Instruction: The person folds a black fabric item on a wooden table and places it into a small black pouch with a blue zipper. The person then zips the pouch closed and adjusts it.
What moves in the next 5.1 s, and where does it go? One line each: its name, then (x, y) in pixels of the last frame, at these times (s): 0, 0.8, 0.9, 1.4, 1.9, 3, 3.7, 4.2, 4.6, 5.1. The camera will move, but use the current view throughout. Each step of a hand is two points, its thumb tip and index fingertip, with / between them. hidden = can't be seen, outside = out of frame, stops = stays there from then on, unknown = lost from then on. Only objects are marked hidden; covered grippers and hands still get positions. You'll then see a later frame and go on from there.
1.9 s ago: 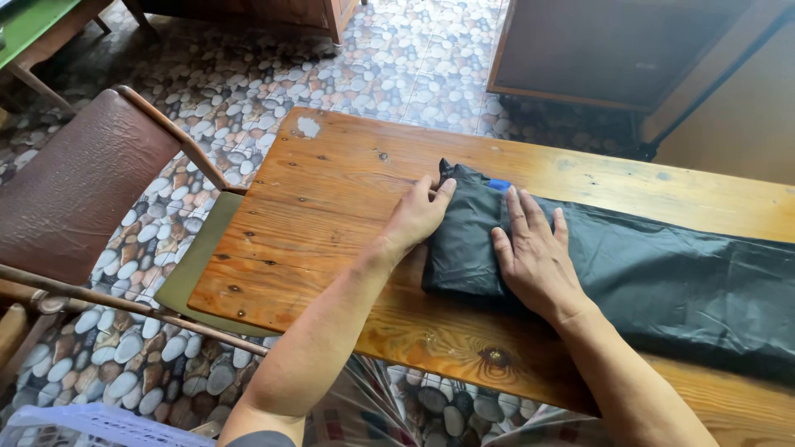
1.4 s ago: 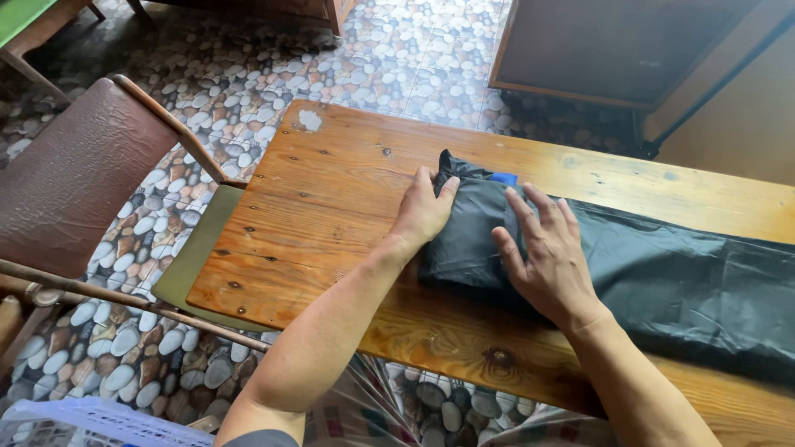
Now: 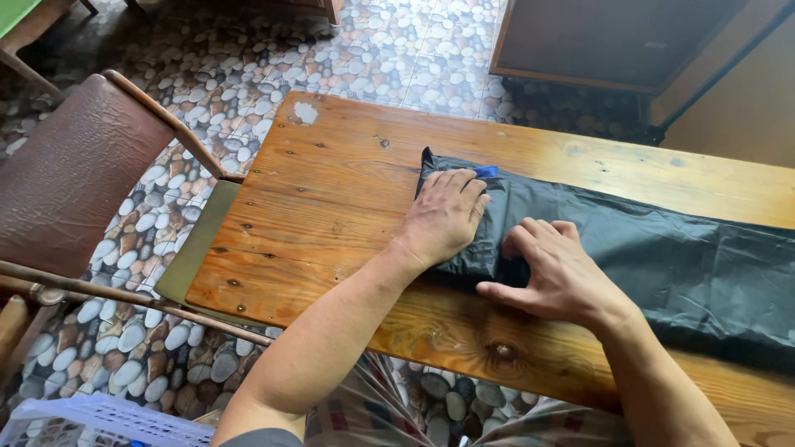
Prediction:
black raincoat fabric with silver stripe: (621, 261) (623, 263) (624, 264) (628, 264) (647, 271) (688, 281) (718, 289) (728, 294) (735, 293) (729, 297)
left hand: (489, 198)/(484, 186) (490, 198)/(484, 183) (492, 201)/(487, 185) (488, 204)/(483, 193) (482, 198)/(469, 172) (495, 244)/(465, 222) (509, 269)/(512, 197) (504, 274)/(515, 203) (502, 283)/(492, 210) (488, 267)/(511, 217)
right hand: (485, 292)/(509, 259) (488, 284)/(506, 273) (490, 288)/(505, 277) (482, 264)/(488, 222) (484, 261)/(485, 219) (499, 263)/(490, 209) (585, 189)/(537, 188) (551, 208)/(542, 195) (564, 225)/(556, 200) (557, 236)/(585, 213)

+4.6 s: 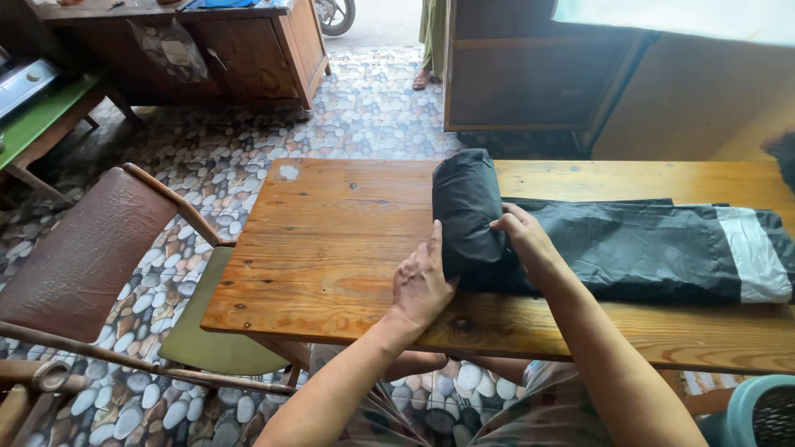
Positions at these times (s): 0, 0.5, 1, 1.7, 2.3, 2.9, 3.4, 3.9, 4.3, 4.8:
black raincoat fabric with silver stripe: (611, 246) (612, 252) (606, 250) (605, 252) (605, 256) (594, 256) (588, 254) (590, 251) (602, 251) (523, 243)
left hand: (456, 277)/(436, 219) (445, 268)/(453, 224) (447, 266)/(461, 228) (489, 245)/(473, 202) (496, 238)/(485, 209) (519, 259)/(511, 222) (519, 257)/(509, 221) (517, 255)/(508, 219) (517, 254)/(507, 219) (510, 257)/(504, 219)
right hand: (487, 219)/(482, 205) (484, 229)/(507, 213) (493, 244)/(493, 212) (483, 255)/(487, 223) (501, 252)/(499, 227) (734, 290)/(743, 283) (729, 313)/(722, 321) (672, 268)/(686, 267) (663, 273)/(685, 281) (600, 296)/(579, 245)

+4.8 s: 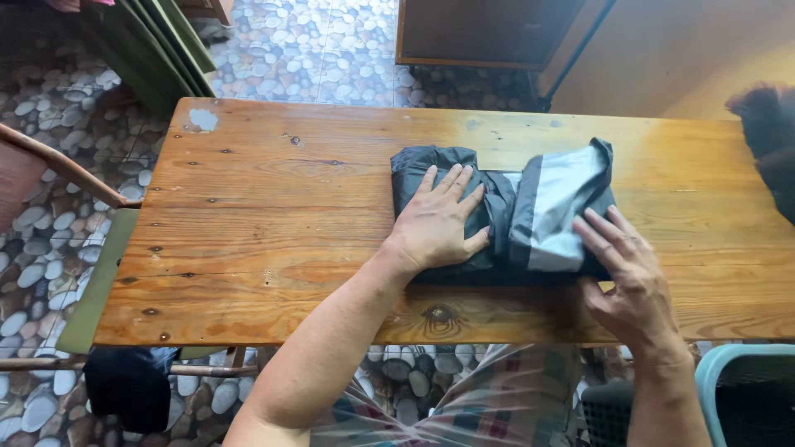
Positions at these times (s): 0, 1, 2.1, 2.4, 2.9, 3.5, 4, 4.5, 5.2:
black raincoat fabric with silver stripe: (507, 217) (519, 221) (576, 224) (584, 221) (595, 215) (511, 198) (516, 204) (506, 208) (503, 212)
left hand: (491, 233)/(483, 186) (495, 235)/(504, 183) (568, 234)/(598, 196) (567, 246)/(588, 199) (570, 239)/(583, 195) (592, 265)/(585, 241) (540, 251)/(514, 180) (459, 252)/(462, 185) (477, 280)/(483, 211)
right hand: (589, 278)/(575, 225) (617, 244)/(631, 228) (648, 233)/(653, 218) (638, 234)/(652, 221) (610, 246)/(636, 236) (584, 248)/(574, 194) (599, 237)/(602, 181) (573, 251)/(543, 208) (509, 282)/(506, 229)

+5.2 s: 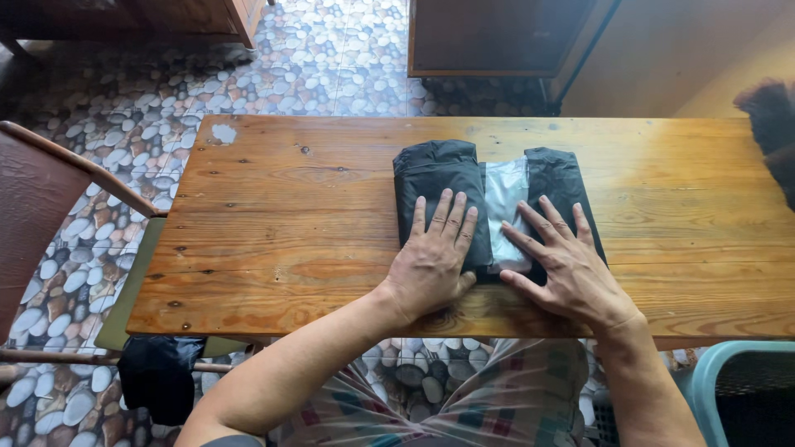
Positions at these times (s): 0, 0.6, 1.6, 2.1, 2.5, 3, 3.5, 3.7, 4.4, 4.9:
black raincoat fabric with silver stripe: (494, 211) (499, 209) (492, 215) (477, 203) (441, 205) (442, 202) (460, 206) (472, 206) (503, 186) (463, 249)
left hand: (472, 277)/(475, 211) (475, 213)/(465, 174) (472, 225)/(462, 181) (471, 226)/(459, 184) (429, 190)/(441, 165) (408, 148)/(414, 151) (451, 189)/(448, 166) (452, 189)/(449, 151) (461, 192)/(451, 220) (469, 211)/(445, 215)
right hand: (502, 278)/(499, 227) (474, 256)/(472, 212) (578, 233)/(616, 224) (478, 240)/(513, 216) (460, 260)/(456, 208) (459, 266)/(436, 223) (501, 198)/(506, 193) (503, 201)/(516, 187) (524, 201)/(550, 183) (449, 206)/(454, 162)

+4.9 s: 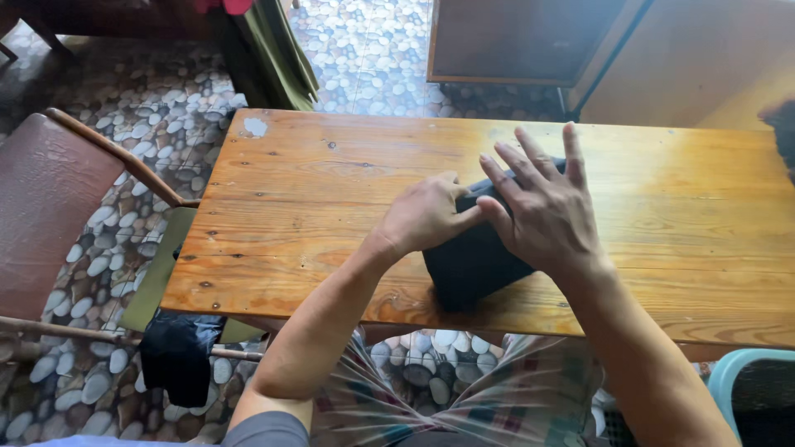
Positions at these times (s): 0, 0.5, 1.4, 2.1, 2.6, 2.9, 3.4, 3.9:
black raincoat fabric with silver stripe: (487, 242) (477, 246) (474, 247) (466, 234) (459, 234) (462, 233) (459, 233) (452, 225)
left hand: (495, 206)/(469, 211) (417, 194)/(426, 190) (431, 178)/(441, 198) (439, 190)/(428, 192) (441, 183)/(423, 181) (461, 203)/(423, 160) (452, 200)/(420, 178) (430, 184)/(380, 157)
right hand: (476, 199)/(482, 159) (482, 182)/(504, 203) (484, 179)/(503, 191) (496, 170)/(508, 185) (461, 178)/(487, 189) (454, 170)/(481, 190) (447, 174)/(469, 198) (459, 165)/(484, 186)

